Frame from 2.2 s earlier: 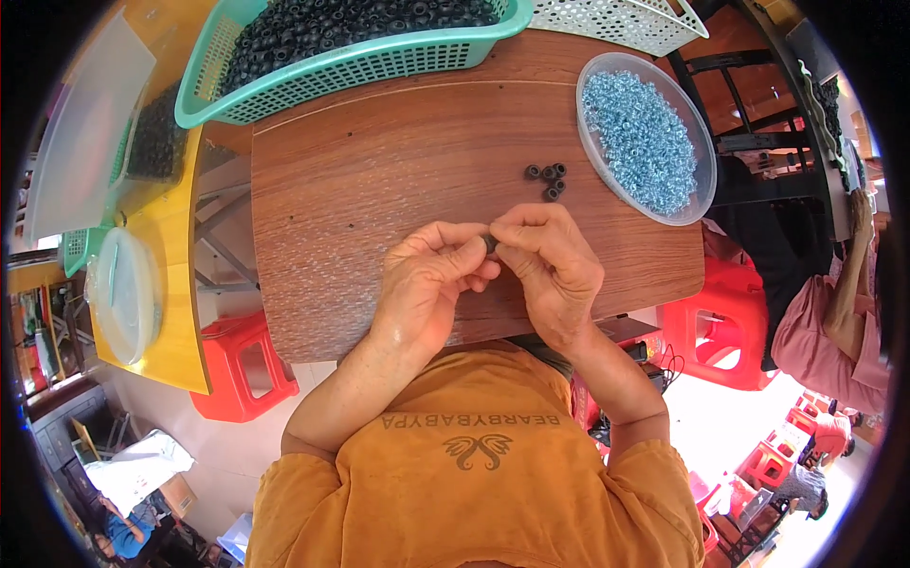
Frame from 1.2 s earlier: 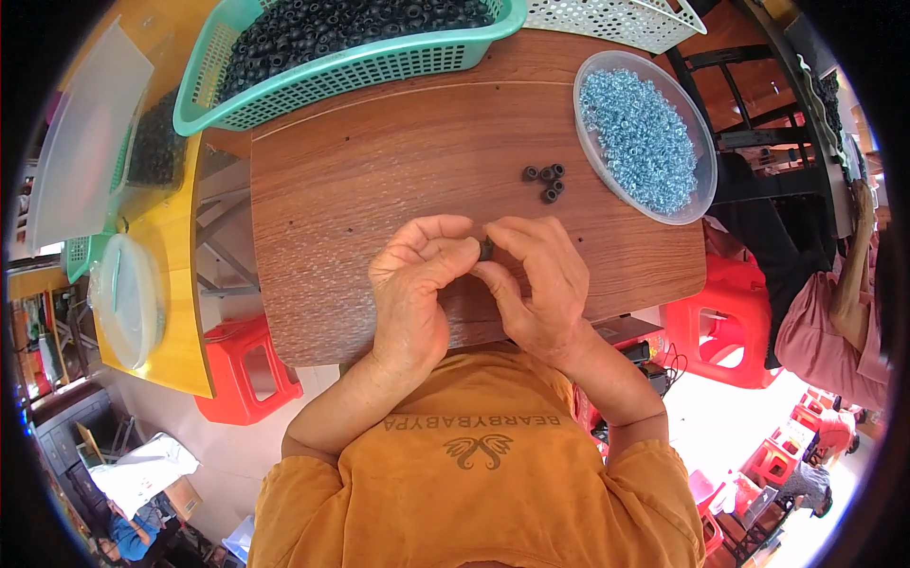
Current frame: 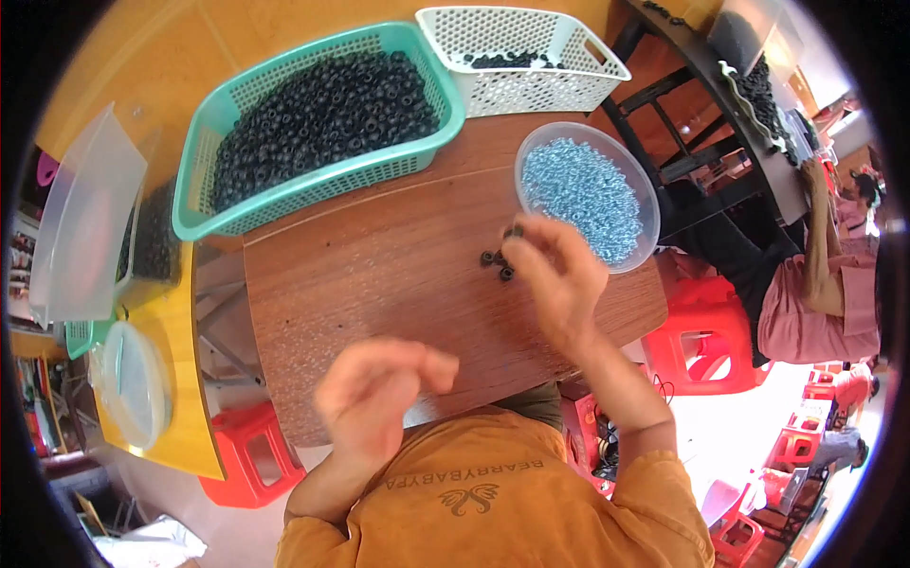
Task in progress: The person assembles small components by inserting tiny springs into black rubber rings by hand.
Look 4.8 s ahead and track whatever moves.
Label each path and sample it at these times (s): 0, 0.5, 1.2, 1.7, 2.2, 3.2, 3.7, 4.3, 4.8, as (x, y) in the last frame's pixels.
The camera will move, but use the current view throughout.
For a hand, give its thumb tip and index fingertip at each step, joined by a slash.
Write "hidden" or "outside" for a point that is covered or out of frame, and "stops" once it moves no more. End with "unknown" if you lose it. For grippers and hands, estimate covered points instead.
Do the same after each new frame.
black rubber ring: (486, 258) (486, 258) (486, 258) (496, 253) (484, 266) (452, 300) (443, 305) (434, 311) (429, 313)
right hand: (509, 253)/(519, 226) (540, 27)/(543, 14) (544, 213)/(545, 206) (569, 262)/(573, 254) (535, 292)/(538, 279) (466, 314)/(470, 298) (459, 319)/(458, 300) (445, 319)/(449, 310) (440, 322)/(446, 311)

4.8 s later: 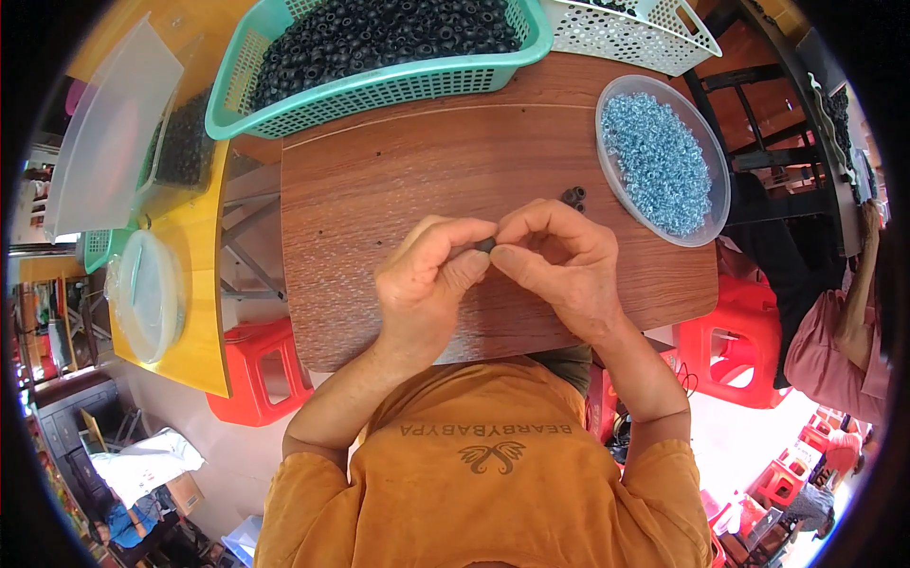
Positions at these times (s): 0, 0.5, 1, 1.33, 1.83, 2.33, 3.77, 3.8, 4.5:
black rubber ring: (485, 244) (483, 245) (483, 260) (469, 228) (459, 216) (443, 194) (469, 219) stops
left hand: (486, 261)/(484, 236) (482, 256)/(483, 234) (479, 267)/(480, 252) (457, 231)/(470, 221) (443, 211)/(456, 206) (429, 193)/(441, 187) (456, 214)/(468, 206) stops
right hand: (498, 257)/(506, 245) (500, 262)/(504, 243) (496, 277)/(498, 262) (498, 262)/(496, 253) (467, 276)/(446, 255) (402, 66)/(385, 54) (641, 176)/(637, 164) (638, 177)/(632, 164) (617, 157)/(615, 155)

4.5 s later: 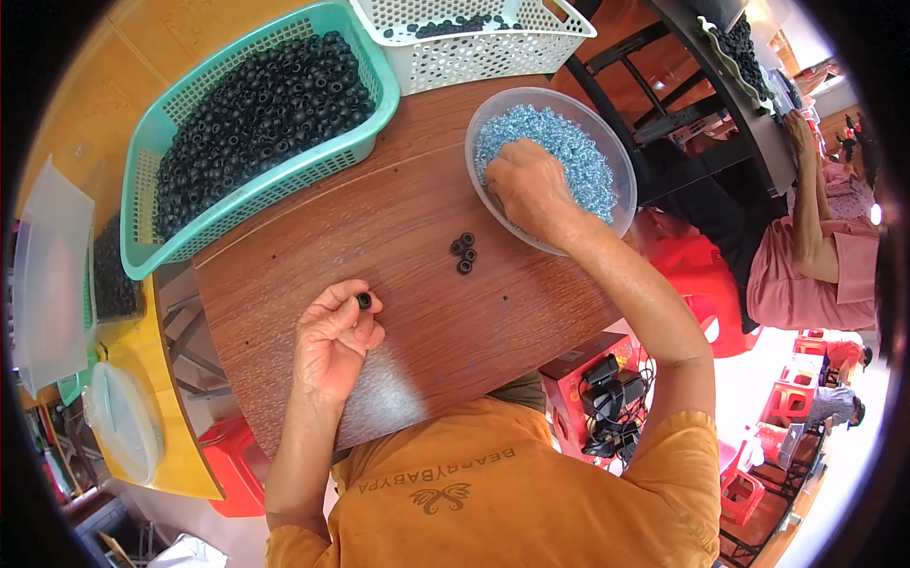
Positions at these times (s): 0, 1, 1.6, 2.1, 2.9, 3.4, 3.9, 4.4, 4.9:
black rubber ring: (363, 301) (400, 294) (402, 292) (399, 283) (385, 295) (371, 279) (363, 280) (379, 300) (386, 310)
tiny metal spring: hidden (435, 262) (412, 252) (417, 214) (437, 201) stops
small black insert: hidden hidden hidden hidden hidden (362, 319) (377, 312) (397, 302) (396, 309)
left hand: (352, 301)/(359, 287) (388, 296)/(395, 281) (394, 286)/(387, 265) (393, 280)/(387, 261) (378, 298)/(369, 280) (360, 291)/(357, 273) (350, 296)/(347, 271) (373, 310)/(367, 284) (384, 320)/(376, 296)
right hand: (501, 185)/(498, 185) (444, 261)/(446, 265) (416, 245)/(429, 260) (424, 221)/(429, 213) (404, 300)/(395, 291) (413, 318)/(396, 301) (374, 322)/(371, 312) (408, 313)/(404, 297) (409, 318)/(404, 306)

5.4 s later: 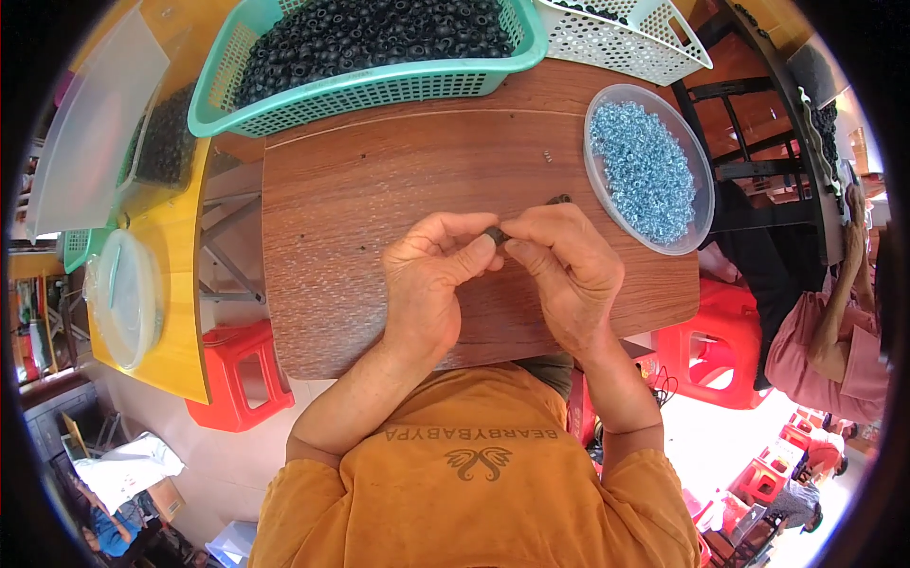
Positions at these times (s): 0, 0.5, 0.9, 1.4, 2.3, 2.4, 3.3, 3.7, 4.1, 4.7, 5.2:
black rubber ring: (493, 236) (499, 239) (502, 241) (562, 129) outside hidden hidden hidden hidden hidden hidden
left hand: (489, 247)/(487, 223) (491, 246)/(492, 230) (488, 245)/(488, 230) (493, 249)/(489, 232) (448, 219)/(474, 222) (448, 220)/(472, 223) (453, 233)/(471, 225) (457, 234)/(477, 229) (442, 219)/(482, 226) (454, 281)/(475, 211) (455, 295)/(460, 205)
right hand: (514, 248)/(516, 233) (514, 253)/(516, 230) (506, 259)/(518, 229) (506, 249)/(515, 231) (625, 5)/outside (623, 3)/outside (550, 162)/(547, 157) (539, 157)/(542, 156) (564, 226)/(565, 216) (516, 292)/(522, 286) (506, 304)/(511, 292)

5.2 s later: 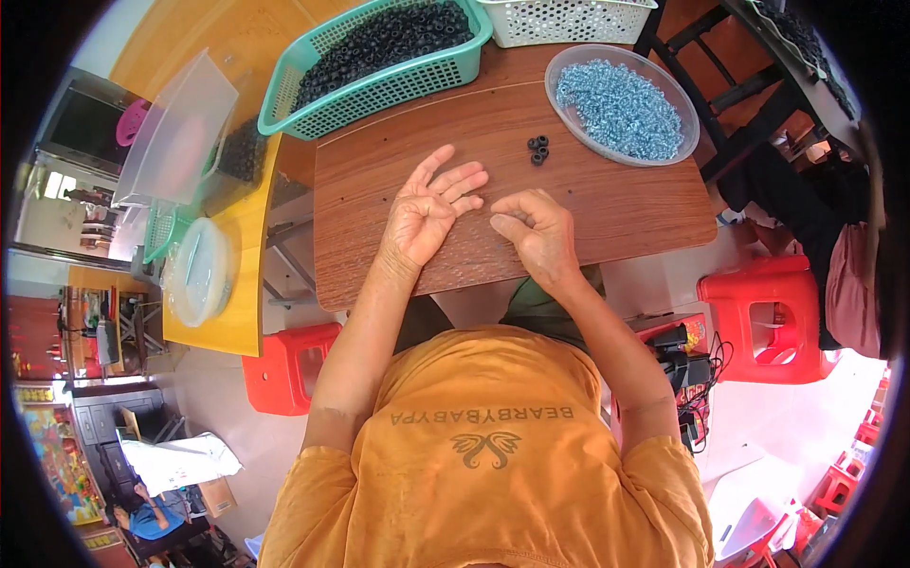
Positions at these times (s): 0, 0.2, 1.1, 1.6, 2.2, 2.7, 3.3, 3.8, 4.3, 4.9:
left hand: (447, 215)/(451, 153) (447, 216)/(448, 153) (439, 208)/(429, 216) (431, 205)/(419, 218) (421, 204)/(411, 216) (422, 199)/(406, 212) (420, 198)/(405, 209) (417, 199)/(404, 209) (417, 201)/(404, 209) (468, 121)/(538, 178)

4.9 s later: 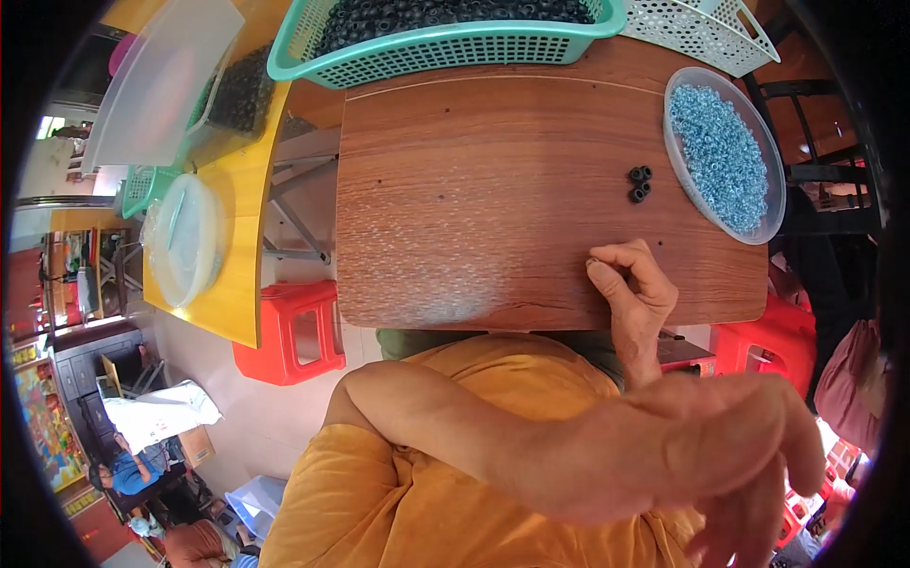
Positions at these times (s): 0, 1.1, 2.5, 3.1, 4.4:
black rubber ring: (636, 176) (636, 176) (636, 176) (628, 177) (593, 225)
tiny metal spring: (590, 258) (608, 255) (640, 248) (637, 248) hidden
left hand: (784, 394)/(783, 483) (583, 249)/(576, 221) (637, 174)/(632, 156) (613, 174)/(624, 168) (590, 224)/(594, 208)
right hand: (592, 271)/(597, 258) (605, 267)/(616, 253) (640, 261)/(655, 255) (638, 258)/(647, 255) (602, 248)/(615, 224)

